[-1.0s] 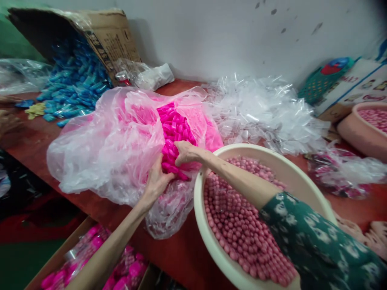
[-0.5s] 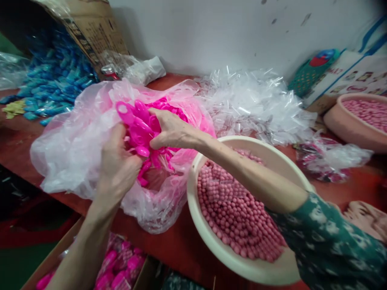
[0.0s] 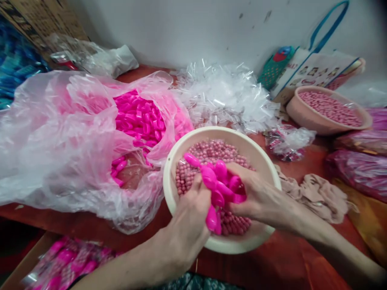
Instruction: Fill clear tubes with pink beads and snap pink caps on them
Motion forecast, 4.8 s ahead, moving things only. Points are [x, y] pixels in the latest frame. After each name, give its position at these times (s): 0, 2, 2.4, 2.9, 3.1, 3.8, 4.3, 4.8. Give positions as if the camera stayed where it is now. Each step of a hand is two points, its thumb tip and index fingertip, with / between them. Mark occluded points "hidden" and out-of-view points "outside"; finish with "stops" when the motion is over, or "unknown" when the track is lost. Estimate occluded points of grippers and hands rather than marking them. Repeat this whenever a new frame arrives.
bunch of pink caps: [218, 187] [236, 205] stops
clear tube of pink beads: hidden hidden [243, 161] [237, 182] [235, 180] [228, 186] stops
pink flip cap: hidden [263, 177] [276, 169] [263, 169] [269, 166] [245, 175] [236, 177] [237, 180]
left hand: [209, 212]/[218, 185] [245, 176]/[246, 178] [247, 167]/[253, 154] [236, 187]/[243, 168] [243, 187]/[242, 181] [238, 191]/[236, 187] [237, 190]/[238, 188] [238, 191]/[237, 192]
right hand: [228, 201]/[225, 192] [267, 189]/[269, 197] [298, 168]/[286, 169] [267, 173]/[260, 161] [274, 168]/[267, 156] [243, 176]/[249, 170] [248, 182]/[244, 179] [252, 187]/[243, 180]

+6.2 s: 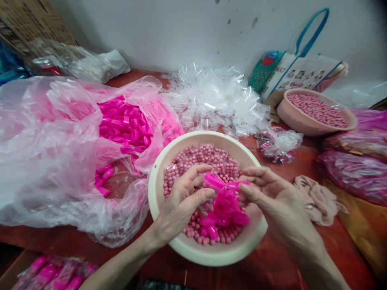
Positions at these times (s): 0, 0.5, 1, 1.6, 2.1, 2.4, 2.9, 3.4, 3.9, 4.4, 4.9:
clear tube of pink beads: [204, 196] [200, 192] [194, 187] [193, 190] [176, 202] [179, 206] [184, 213] [190, 220] stops
pink flip cap: [218, 183] [210, 179] [201, 175] [201, 178] [181, 192] [187, 196] [189, 199] [200, 231] stops
clear tube of pink beads: hidden hidden hidden hidden hidden hidden hidden hidden hidden [214, 176] [209, 187]
pink flip cap: hidden hidden hidden hidden hidden hidden hidden [219, 170] [227, 167] [230, 168] [219, 178]
left hand: [216, 190]/[215, 170] [212, 189]/[211, 165] [205, 182]/[207, 165] [205, 185]/[205, 175] [183, 198]/[185, 183] [185, 202]/[196, 188] [190, 204]/[201, 200] [204, 196]/[208, 196] [201, 182]/[206, 188] [217, 183]/[221, 159] [217, 190]/[219, 165]
right hand: [237, 186]/[239, 172] [199, 212]/[208, 174] [198, 198]/[201, 167] [195, 206]/[200, 174] [218, 186]/[212, 181] [223, 200]/[209, 188] [224, 206]/[208, 193] [226, 180]/[223, 177] [228, 183]/[227, 175] [230, 184]/[230, 175] [234, 187]/[226, 169]

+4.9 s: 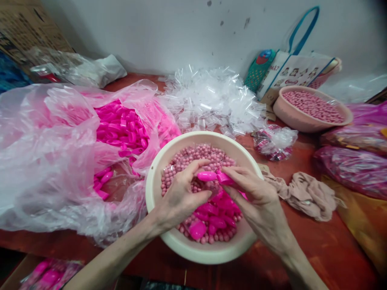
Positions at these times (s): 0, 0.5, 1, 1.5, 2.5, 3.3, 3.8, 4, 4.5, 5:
clear tube of pink beads: [205, 186] [207, 185] [204, 188] [199, 188] [204, 187] [203, 189] [202, 190] [202, 189] [200, 189] [199, 195]
pink flip cap: [215, 177] [218, 169] [205, 172] [201, 169] [206, 169] [208, 173] [208, 174] [208, 174] [207, 174] [210, 180]
left hand: [213, 189]/[214, 164] [217, 188]/[218, 178] [220, 195]/[218, 184] [211, 183]/[215, 178] [211, 182]/[217, 179] [215, 192]/[218, 185] [214, 194]/[216, 195] [215, 195]/[217, 193] [216, 194]/[215, 191] [211, 190]/[212, 193]
right hand: [229, 185]/[220, 168] [226, 184]/[227, 170] [223, 184]/[217, 178] [218, 181]/[212, 175] [220, 182]/[216, 175] [224, 194]/[216, 190] [223, 190]/[220, 190] [223, 191]/[220, 191] [221, 192]/[217, 195] [226, 187]/[209, 176]

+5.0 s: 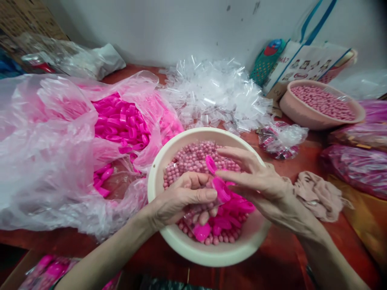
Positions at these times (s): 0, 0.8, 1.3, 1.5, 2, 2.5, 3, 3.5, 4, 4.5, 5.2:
clear tube of pink beads: [206, 197] [204, 185] [203, 183] [203, 185] [204, 186] [204, 193] [205, 187] [198, 182] [200, 181] [191, 173] [123, 217]
pink flip cap: [218, 181] [216, 176] [214, 174] [214, 177] [212, 177] [211, 185] [211, 174] [203, 173] [206, 170] [197, 163] [132, 207]
left hand: [220, 193]/[220, 195] [223, 195]/[220, 192] [221, 193]/[219, 187] [224, 196]/[219, 192] [222, 186]/[218, 193] [221, 193]/[215, 203] [219, 186]/[220, 180] [210, 178]/[216, 174] [213, 180]/[214, 163] [201, 171]/[200, 160] [135, 210]/[137, 200]
right hand: [235, 189]/[219, 178] [224, 179]/[213, 172] [229, 188]/[212, 170] [233, 191]/[216, 174] [201, 210]/[212, 173] [200, 209]/[213, 200] [220, 184]/[214, 170] [199, 201]/[201, 175] [197, 196]/[202, 173] [190, 199]/[199, 161] [212, 182]/[207, 178]

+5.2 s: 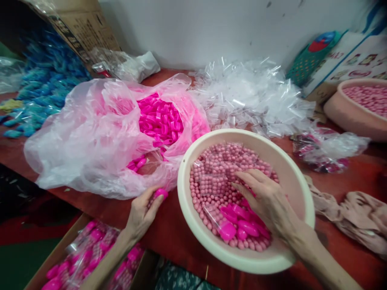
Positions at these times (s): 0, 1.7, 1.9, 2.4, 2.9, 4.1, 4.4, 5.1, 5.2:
plastic bag of pink caps: [118, 137] [113, 125] [112, 127] [111, 131] [118, 123] [115, 126] stops
clear tube of pink beads: [214, 216] [214, 216] [214, 216] [214, 216] [214, 216] [214, 216] [215, 215] [218, 213] [217, 206]
pink flip cap: [227, 231] [227, 231] [227, 231] [227, 231] [227, 231] [227, 231] [229, 226] [233, 203] [228, 188]
clear tube of pink beads: [152, 201] hidden hidden [162, 201] stops
pink flip cap: [161, 193] [174, 198] stops
left hand: [163, 197]/[164, 189] [137, 157]/[114, 147] unknown
right hand: [238, 183]/[233, 178] [245, 184]/[237, 184] [246, 186]/[236, 183] [243, 187]/[234, 184] [247, 180]/[240, 177] [245, 188]/[247, 196] [246, 187]/[248, 194] [247, 192]/[234, 184] [244, 185]/[230, 176]

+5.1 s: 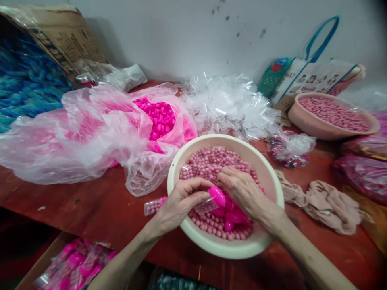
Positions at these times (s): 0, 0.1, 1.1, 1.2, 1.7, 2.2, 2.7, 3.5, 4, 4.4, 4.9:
clear tube of pink beads: [204, 206] [202, 200] [114, 211] [113, 210] [104, 205] stops
pink flip cap: [216, 197] [212, 185] [122, 199] [122, 199] [108, 194] stops
clear tube of pink beads: [152, 207] [152, 207] [152, 207] [152, 207] [138, 206] [130, 205] [119, 204] stops
pink flip cap: [164, 201] [164, 201] [164, 201] [164, 201] [148, 204] [141, 201] [132, 196] stops
pink flip cap: hidden hidden hidden hidden hidden hidden hidden [238, 191] [222, 181] [225, 177] [224, 175]
left hand: [212, 193]/[216, 190] [207, 187]/[210, 180] [120, 203]/[124, 192] [120, 203]/[122, 192] [150, 205]/[151, 196] [143, 192]/[143, 183] [217, 193]/[216, 181] [216, 192]/[217, 180] [218, 194]/[221, 182] [216, 193]/[219, 182] [216, 192]/[217, 184]
right hand: [230, 188]/[219, 183] [227, 183]/[215, 176] [210, 193]/[205, 184] [210, 193]/[205, 187] [221, 182]/[216, 179] [217, 180]/[214, 184] [223, 189]/[222, 190] [237, 174]/[236, 183] [226, 179]/[219, 181] [229, 182]/[225, 173] [231, 181]/[220, 171]

